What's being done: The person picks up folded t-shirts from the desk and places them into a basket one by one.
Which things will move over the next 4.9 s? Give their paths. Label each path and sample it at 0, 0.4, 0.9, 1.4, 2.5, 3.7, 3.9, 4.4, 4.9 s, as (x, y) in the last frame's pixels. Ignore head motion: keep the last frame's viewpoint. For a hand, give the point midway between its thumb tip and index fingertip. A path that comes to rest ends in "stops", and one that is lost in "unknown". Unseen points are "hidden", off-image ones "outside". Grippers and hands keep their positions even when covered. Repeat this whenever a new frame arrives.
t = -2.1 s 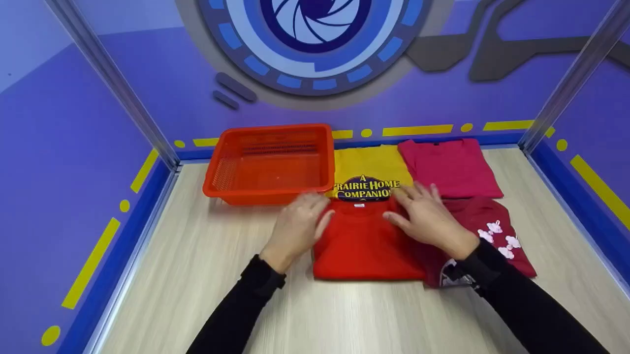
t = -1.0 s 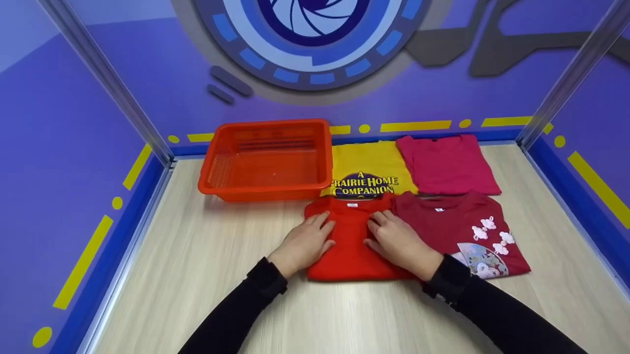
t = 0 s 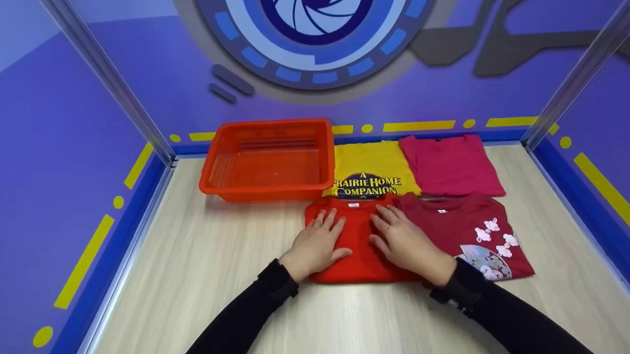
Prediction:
folded bright red t-shirt: (359, 241) (360, 239) (362, 240) (360, 240) (357, 243) (358, 245) (358, 246) (361, 239) (355, 196)
folded maroon floral t-shirt: (463, 237) (462, 237) (473, 237) stops
left hand: (352, 238) (360, 250) (356, 251) (340, 234) (320, 217) (326, 219) (327, 220) (326, 216) (318, 190)
right hand: (375, 230) (415, 226) (424, 226) (389, 230) (392, 214) (387, 213) (388, 212) (403, 204) (409, 180)

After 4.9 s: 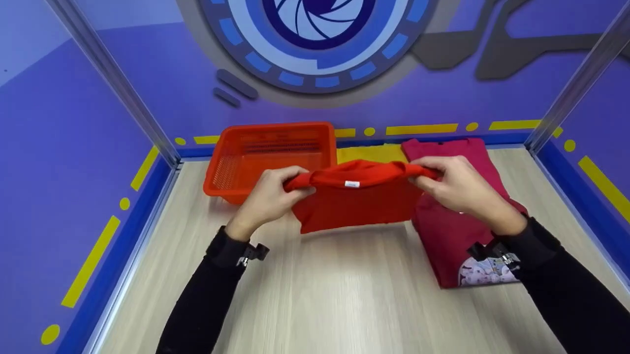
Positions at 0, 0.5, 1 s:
folded bright red t-shirt: (356, 199) (345, 203) (325, 202)
left hand: (319, 192) (305, 191) (285, 187)
right hand: (410, 182) (397, 179) (383, 182)

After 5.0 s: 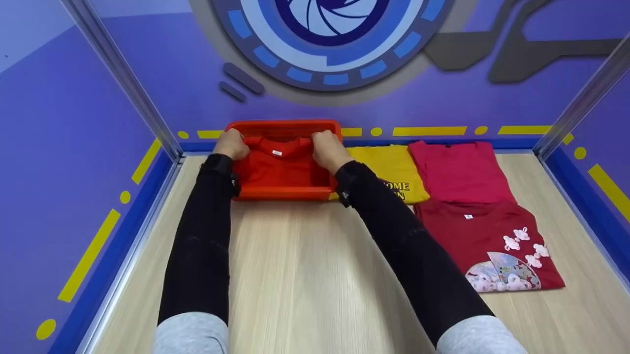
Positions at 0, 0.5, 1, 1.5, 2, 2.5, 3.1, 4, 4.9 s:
folded maroon floral t-shirt: (487, 244) (487, 244) (487, 244) (487, 244) (487, 244) (482, 245) (453, 249) (374, 250) (375, 250)
left hand: (250, 154) (256, 159) (282, 162) (359, 210) (436, 257) (446, 263) (418, 256) (347, 255) (332, 224)
right hand: (318, 151) (315, 164) (317, 168) (384, 198) (478, 222) (492, 240) (460, 243) (387, 240) (418, 208)

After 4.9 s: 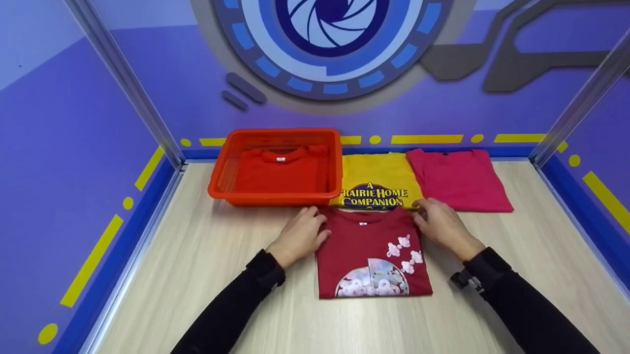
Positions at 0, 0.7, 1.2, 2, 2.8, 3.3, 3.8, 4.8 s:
folded maroon floral t-shirt: (372, 252) (373, 252) (375, 255) (376, 241) (355, 210) (319, 205) (278, 187) (274, 170)
left hand: (331, 230) (325, 222) (329, 226) (325, 209) (299, 184) (270, 175) (224, 155) (235, 132)
right hand: (416, 215) (403, 222) (403, 223) (417, 214) (407, 190) (373, 191) (330, 166) (322, 144)

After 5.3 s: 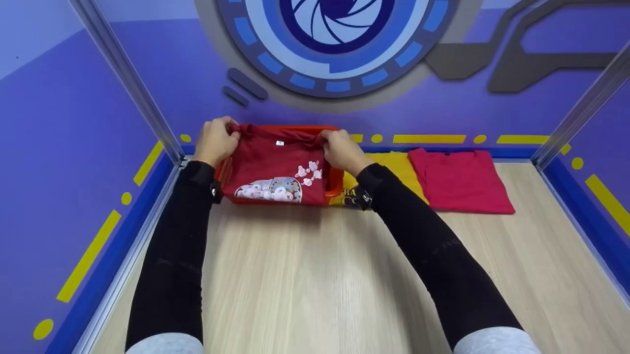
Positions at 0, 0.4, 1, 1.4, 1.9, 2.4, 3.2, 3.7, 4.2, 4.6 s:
left hand: (242, 135) (246, 146) (250, 144) (250, 144) (251, 144) (260, 154) (272, 183) (313, 179) (371, 217) (371, 206)
right hand: (324, 147) (325, 155) (326, 151) (324, 150) (326, 145) (326, 160) (312, 188) (342, 169) (396, 193) (403, 195)

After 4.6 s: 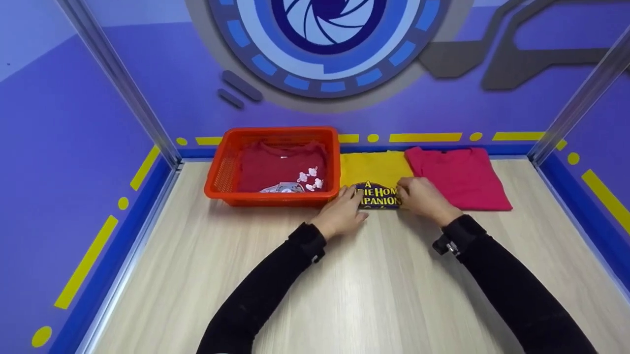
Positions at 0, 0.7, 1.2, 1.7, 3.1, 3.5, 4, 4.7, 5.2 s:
folded yellow printed t-shirt: (375, 180) (377, 181) (369, 186) (367, 209) (368, 249) (369, 249) (369, 257) stops
left hand: (368, 205) (371, 202) (376, 213) (375, 241) (341, 254) (338, 252) (337, 260) (330, 254) (325, 225)
right hand: (400, 194) (395, 198) (388, 207) (387, 228) (400, 245) (396, 245) (399, 252) (401, 244) (408, 225)

